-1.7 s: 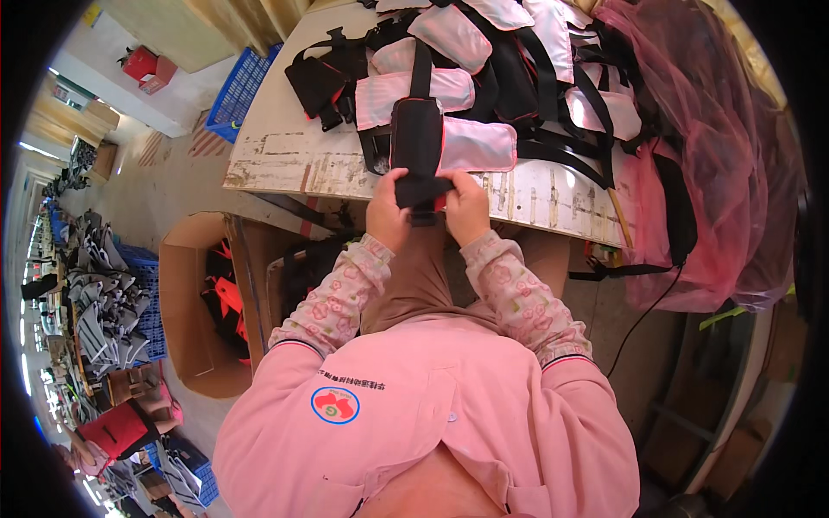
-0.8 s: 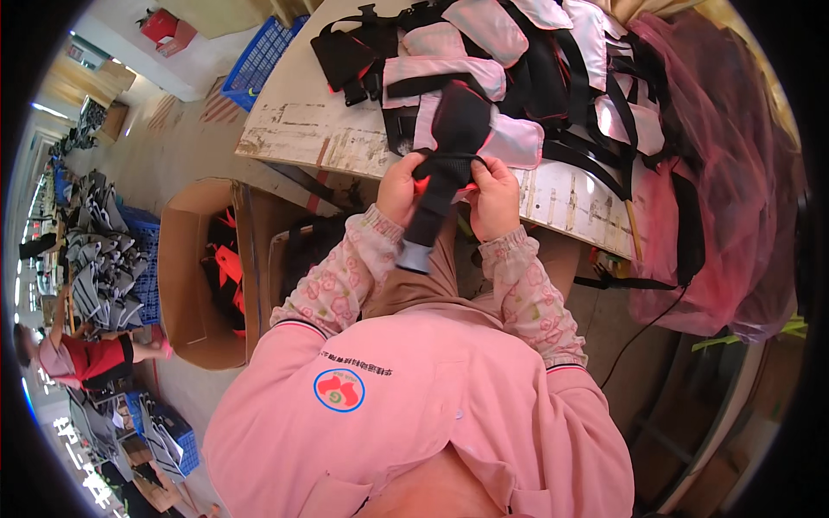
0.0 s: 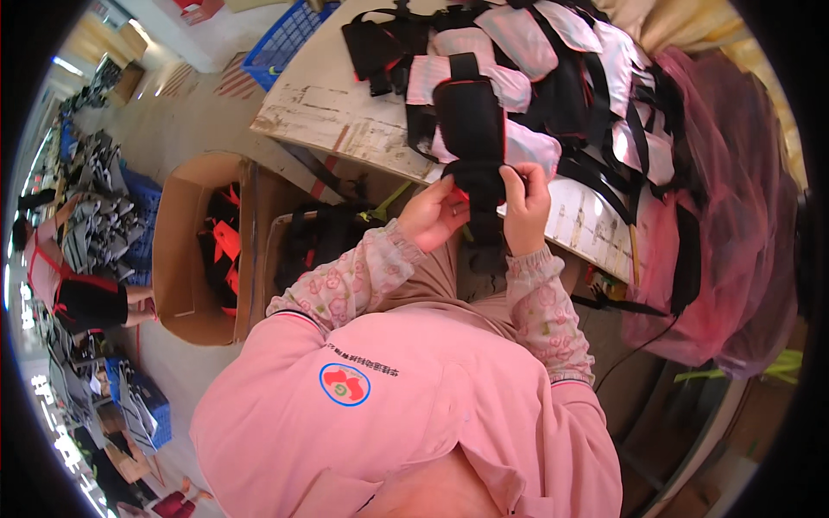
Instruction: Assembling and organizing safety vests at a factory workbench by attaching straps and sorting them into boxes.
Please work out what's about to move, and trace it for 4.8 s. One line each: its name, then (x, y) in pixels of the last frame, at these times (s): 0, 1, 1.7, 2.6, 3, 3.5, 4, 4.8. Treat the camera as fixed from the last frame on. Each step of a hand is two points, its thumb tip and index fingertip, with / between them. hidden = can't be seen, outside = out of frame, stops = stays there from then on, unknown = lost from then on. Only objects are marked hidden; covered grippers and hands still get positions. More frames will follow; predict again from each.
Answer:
black and orange padded strap with white lining: (473, 142) (451, 135) (484, 154) (454, 150) (449, 160) (388, 138) (301, 197) (296, 286)
black and orange padded strap with white lining: (527, 148) (527, 148) (527, 148) (527, 148) (527, 148) (527, 148) (527, 148) (486, 143)
left hand: (447, 174)/(467, 178) (394, 121)/(411, 121) (452, 146)/(461, 148) (457, 135)/(443, 142) (464, 142)/(455, 149) (373, 76)/(360, 88) (218, 114)/(214, 126) (272, 294)/(258, 292)
right hand: (512, 170)/(511, 174) (477, 173)/(484, 145) (534, 154)/(521, 148) (471, 174)/(473, 159) (434, 190)/(464, 149) (407, 186)/(417, 202) (384, 280)/(405, 282) (489, 166)/(487, 134)

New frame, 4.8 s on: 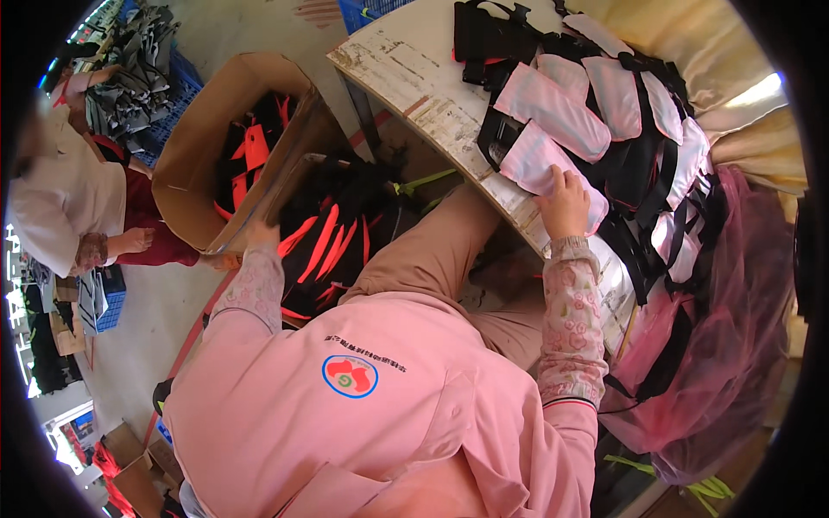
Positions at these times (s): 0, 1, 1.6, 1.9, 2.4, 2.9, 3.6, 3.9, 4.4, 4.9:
black and orange padded strap with white lining: (552, 175) (566, 202) (575, 206) (573, 205) (568, 209) (565, 201) (584, 199) (570, 203) (574, 210) (589, 209)
left hand: (277, 225)/(264, 217) (534, 226)/(527, 201) (504, 224)/(523, 211) (516, 207)/(515, 202) (514, 213)/(519, 205) (518, 231)/(534, 222) (520, 198)/(524, 190) (531, 200)/(542, 208) (560, 195)/(561, 201) (546, 193)/(555, 207)
right hand: (543, 197)/(556, 167) (527, 250)/(551, 219) (516, 233)/(526, 223) (532, 232)/(555, 231) unknown

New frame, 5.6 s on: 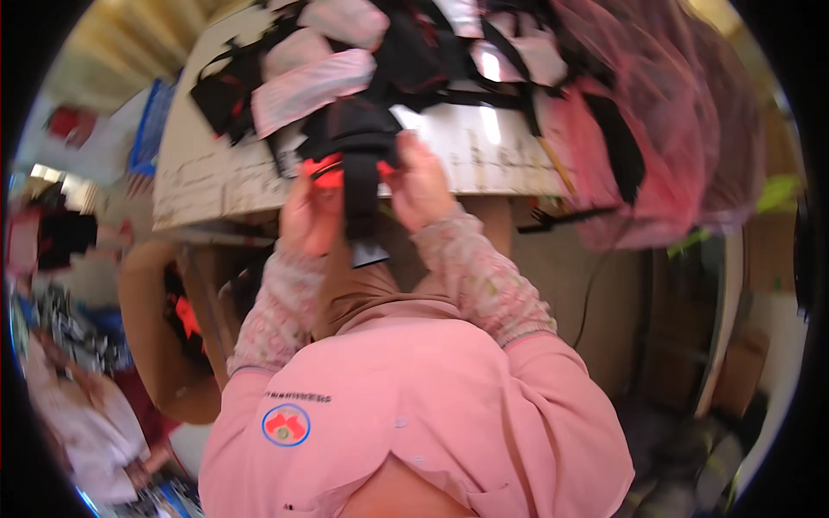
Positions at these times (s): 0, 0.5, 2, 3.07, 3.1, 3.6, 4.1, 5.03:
black and orange padded strap with white lining: (352, 140) (338, 150) (252, 218) (273, 352) (277, 352) (275, 310) hidden hidden
black and orange padded strap with white lining: (312, 91) (312, 91) (312, 91) (312, 91) (312, 91) (317, 93) (243, 158) (412, 138)
left hand: (293, 173)/(309, 166) (298, 152)/(328, 142) (204, 177)/(205, 189) (296, 353)/(273, 345) (309, 354)/(285, 343) (279, 327)/(276, 329) (257, 185)/(253, 167) (339, 129)/(353, 112)
right hand: (414, 129)/(392, 132) (358, 128)/(356, 149) (280, 257)/(302, 254) (228, 247)/(207, 238) (221, 227)/(202, 216) (315, 116)/(299, 111) (293, 141)/(271, 131) (438, 162)/(456, 129)

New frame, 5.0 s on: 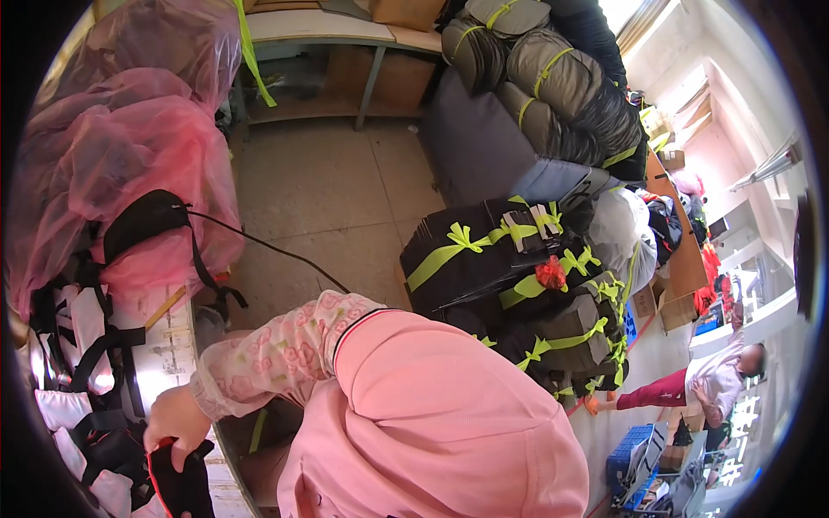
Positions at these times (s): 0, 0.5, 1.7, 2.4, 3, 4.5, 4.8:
black and orange padded strap with white lining: (179, 479) (132, 486) (174, 479) (190, 498) (199, 491) outside outside
right hand: (186, 476)/(159, 454) (155, 477)/(149, 471) (193, 480)/(188, 477) (200, 510)/(199, 505) (176, 500)/(181, 507) (165, 512)/(169, 509) outside

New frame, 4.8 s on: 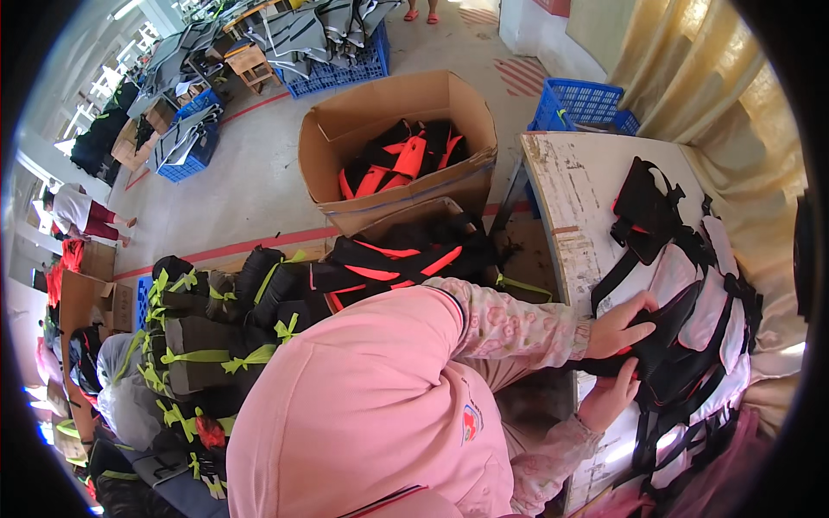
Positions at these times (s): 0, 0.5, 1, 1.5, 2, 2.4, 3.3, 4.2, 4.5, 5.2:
black and orange padded strap with white lining: (654, 334) (629, 328) (613, 318) (571, 275) (456, 209) (415, 253) (398, 259) hidden hidden hidden
black and orange padded strap with white lining: (641, 198) (641, 198) (641, 198) (641, 198) (641, 198) (641, 198) (641, 198) (642, 198) (638, 190) (625, 326)
left hand: (648, 329)/(655, 307) (626, 352)/(623, 338) (631, 316)/(621, 315) (600, 197)/(588, 193) (437, 118)/(426, 124) (351, 244)/(338, 236) (403, 303)/(392, 295) (632, 223)/(636, 206) (627, 195)/(626, 187) (585, 354)/(591, 350)
right hand: (638, 367)/(639, 352) (602, 355)/(620, 349) (602, 332)/(614, 337) (560, 331)/(555, 345) (493, 329)/(503, 340) (479, 271)/(487, 244) (564, 306)/(563, 299) (703, 462)/(699, 500) (664, 465)/(665, 473) (582, 369)/(607, 364)

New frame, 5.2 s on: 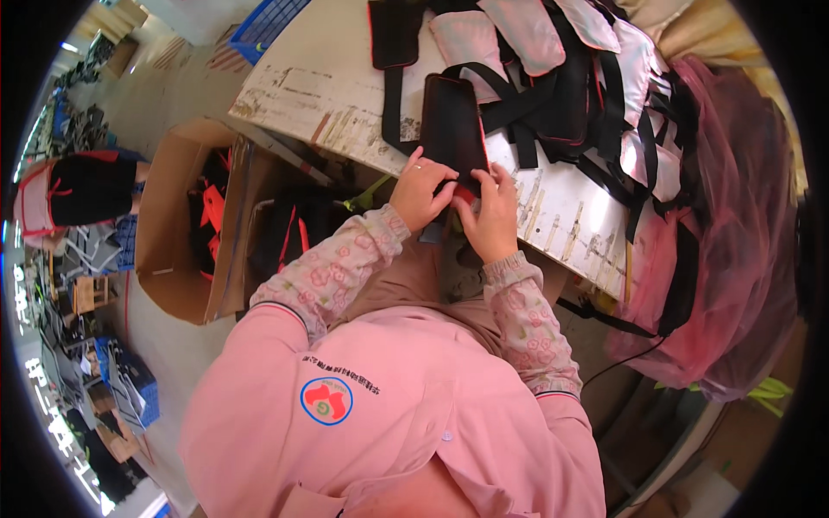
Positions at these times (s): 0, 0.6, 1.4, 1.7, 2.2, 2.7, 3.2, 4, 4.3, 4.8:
black and orange padded strap with white lining: (453, 129) (458, 133) (460, 163) (464, 157) (477, 153) (463, 177) (454, 169) (431, 165) (419, 161) (242, 210)
left hand: (452, 188)/(453, 179) (454, 176)/(437, 147) (441, 156)/(466, 164) (444, 140)/(462, 146) (442, 167)/(461, 166) (428, 158)/(446, 161) (464, 163)/(463, 171) (454, 147)/(452, 162) (439, 112)/(431, 121) (213, 105)/(212, 120)
right hand: (465, 202)/(480, 174) (489, 154)/(487, 143) (504, 156)/(493, 154) (509, 154)/(479, 143) (531, 167)/(514, 165) (517, 163)/(493, 154) (506, 154)/(496, 157) (451, 205)/(468, 156) (434, 190)/(453, 155) (313, 251)/(323, 253)

